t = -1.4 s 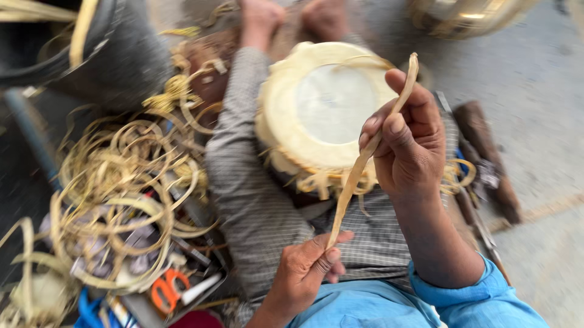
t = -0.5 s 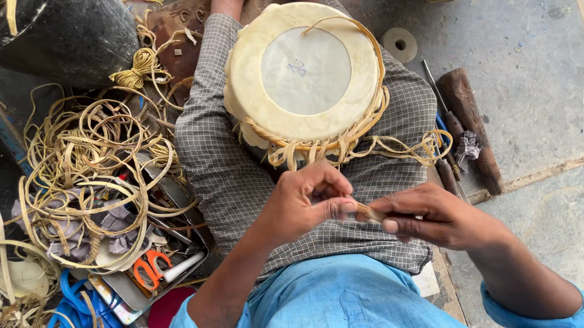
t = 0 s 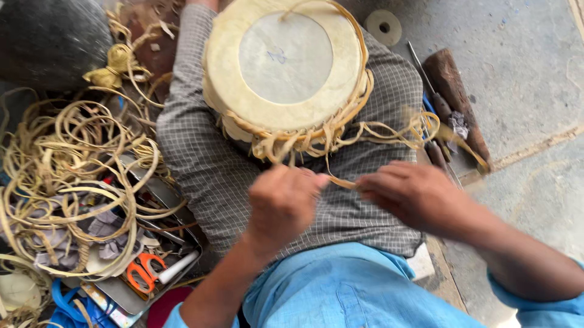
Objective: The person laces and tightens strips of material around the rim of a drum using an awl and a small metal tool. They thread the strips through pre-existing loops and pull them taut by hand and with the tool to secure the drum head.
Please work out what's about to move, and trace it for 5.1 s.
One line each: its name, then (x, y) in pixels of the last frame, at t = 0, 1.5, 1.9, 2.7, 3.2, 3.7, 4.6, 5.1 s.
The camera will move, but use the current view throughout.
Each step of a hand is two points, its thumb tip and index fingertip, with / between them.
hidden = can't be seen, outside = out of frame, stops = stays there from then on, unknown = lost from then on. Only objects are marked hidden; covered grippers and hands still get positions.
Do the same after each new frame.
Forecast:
small drum with cream hide head: (285, 68) (285, 68) (285, 68) (253, 77) (250, 70) (235, 78) (207, 90) (213, 91)
long tan rawhide strip: (345, 183) (338, 197) (343, 196) (347, 139) (353, 158) (370, 69) (356, 96) (357, 100)
left hand: (325, 176)/(313, 182) (326, 193)/(330, 209) (334, 198)/(329, 195) (322, 146)/(327, 131) (305, 175)/(307, 173) (302, 186)/(303, 182) (272, 173)/(267, 160) (279, 164)/(276, 158)
right hand: (368, 199)/(363, 182) (349, 204)/(342, 193) (359, 209)/(348, 195) (445, 157)/(432, 143) (389, 169)/(373, 154) (334, 180)/(312, 165) (341, 167)/(320, 159) (336, 163)/(320, 159)

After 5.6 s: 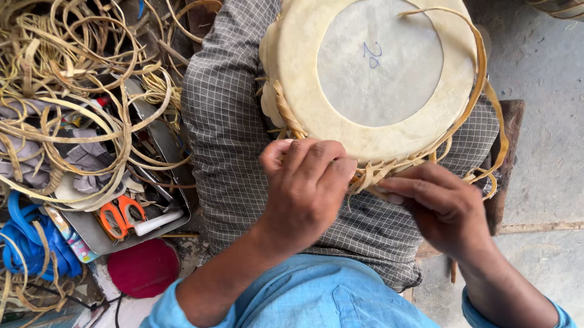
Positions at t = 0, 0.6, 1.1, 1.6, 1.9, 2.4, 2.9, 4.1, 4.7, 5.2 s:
long tan rawhide strip: (502, 141) (489, 146) (484, 134) (482, 131) (464, 144) (457, 158) (447, 160) (448, 113) (469, 148) (477, 133)
left hand: (352, 170)/(350, 161) (299, 173)/(284, 131) (279, 154)/(295, 142) (308, 156)/(302, 137) (311, 157)/(305, 137) (306, 149)/(314, 134) (311, 136)/(307, 136) (345, 176)/(347, 171) (362, 188)/(352, 188) (359, 184)/(354, 182)
right hand: (394, 196)/(384, 181) (389, 196)/(384, 179) (379, 188)/(379, 177) (373, 182)/(386, 169) (388, 190)/(398, 173) (395, 196)/(404, 182) (395, 196)/(404, 187) (401, 184)/(396, 165) (376, 195)/(378, 187) (363, 189)/(370, 181)

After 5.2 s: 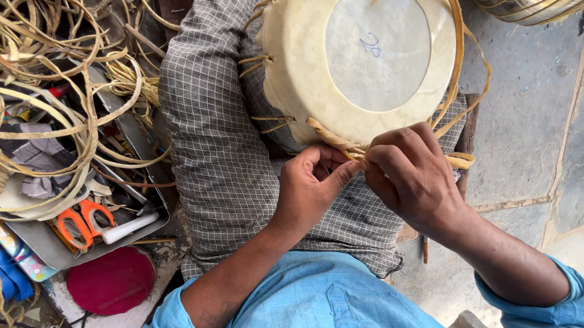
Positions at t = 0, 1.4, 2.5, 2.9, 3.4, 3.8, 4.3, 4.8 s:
small drum with cream hide head: (361, 66) (360, 58) (368, 49) (393, 45) (395, 51) (390, 46) (382, 49) (395, 53)
long tan rawhide strip: (465, 111) (453, 107) (454, 109) (491, 112) (531, 101) (458, 117) (454, 120) (490, 118)
left hand: (356, 165)/(349, 165) (357, 170)/(350, 149) (348, 148)/(351, 149) (358, 153)/(347, 151) (354, 153)/(362, 147) (356, 151)/(360, 148) (355, 156)/(352, 154) (357, 151)/(356, 151)
right hand: (362, 169)/(371, 160) (364, 156)/(372, 154) (430, 161)/(440, 159) (412, 158)/(435, 151) (430, 141)/(442, 130) (429, 158)/(435, 153) (422, 136)/(424, 124) (497, 171)/(508, 166)

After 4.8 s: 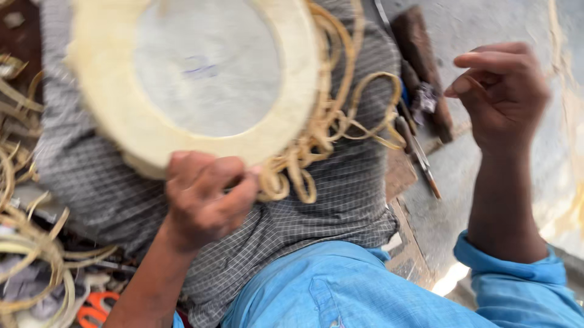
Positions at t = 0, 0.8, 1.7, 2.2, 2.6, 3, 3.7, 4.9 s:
small drum with cream hide head: (199, 77) (180, 101) (192, 95) (201, 89) (197, 88) (221, 104) (240, 110) (278, 137)
long tan rawhide strip: (347, 77) (306, 79) (322, 69) (332, 61) (332, 68) (354, 60) (372, 66) (345, 38)
grey cloth scrap: (423, 100) (446, 115) (294, 230) (336, 213) (339, 184) (345, 186) (364, 192) (395, 167)
left hand: (257, 180)/(251, 183) (254, 222)/(234, 222) (237, 202)/(224, 174) (255, 196)/(242, 180) (251, 193)/(241, 175) (259, 207)/(262, 194) (253, 203)/(255, 194) unknown
right hand: (450, 83)/(459, 70) (452, 108)/(448, 103) (288, 215)/(275, 203) (333, 205)/(318, 192) (327, 183)/(335, 172) (316, 181)/(327, 174) (350, 196)/(335, 187) (384, 149)/(381, 149)

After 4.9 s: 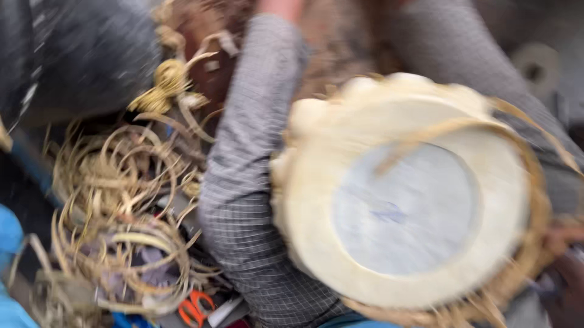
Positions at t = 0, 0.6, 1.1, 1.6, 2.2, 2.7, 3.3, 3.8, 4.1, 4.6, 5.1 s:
small drum with cream hide head: (406, 196) (335, 141) (338, 133) (341, 121) (367, 127) (393, 141) (391, 156) (363, 134) (358, 143) (389, 163) (367, 163)
long tan rawhide strip: (538, 128) (491, 137) (492, 123) (465, 101) (520, 144) (567, 181) (551, 178) (535, 164) (558, 165) outside (562, 209)
grey cloth scrap: (546, 287) outside outside outside outside (421, 321) outside (516, 309) (565, 264) hidden hidden
right hand: (547, 269)/(540, 265) outside outside outside outside (420, 325)/(406, 293) outside (545, 327)/(557, 317) (521, 267)/(542, 268) (530, 300)/(522, 288) outside

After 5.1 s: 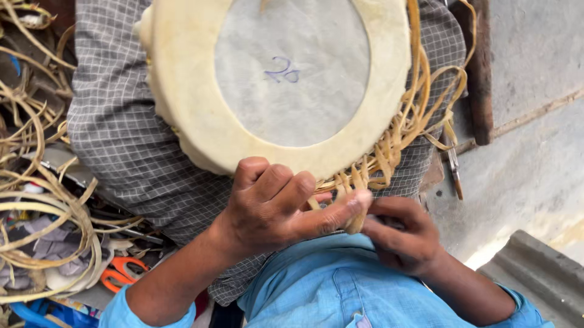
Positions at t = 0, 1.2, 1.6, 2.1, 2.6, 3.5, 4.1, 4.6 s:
small drum with cream hide head: (281, 80) (292, 91) (281, 88) (299, 77) (287, 97) (291, 70) (285, 63) (290, 73)
long tan rawhide strip: (449, 89) (450, 100) (445, 90) (456, 85) (461, 102) (465, 84) (451, 57) (454, 65)
grey cloth scrap: hidden (458, 216) (462, 177) (346, 215) (345, 245) (418, 171) (386, 188) (459, 191)
left hand: (338, 195)/(358, 197) (321, 202)/(323, 188) (326, 222)/(318, 201) (316, 230)/(317, 226) (318, 219)/(307, 168) (330, 190)/(323, 182) (331, 184)/(327, 160) (321, 191)/(326, 179)
right hand: (383, 224)/(377, 216) (448, 187)/(439, 211) (466, 174)/(450, 173) (343, 210)/(330, 194) (355, 217)/(342, 228) (403, 144)/(411, 136) (366, 193)/(376, 179) (443, 157)/(434, 169)

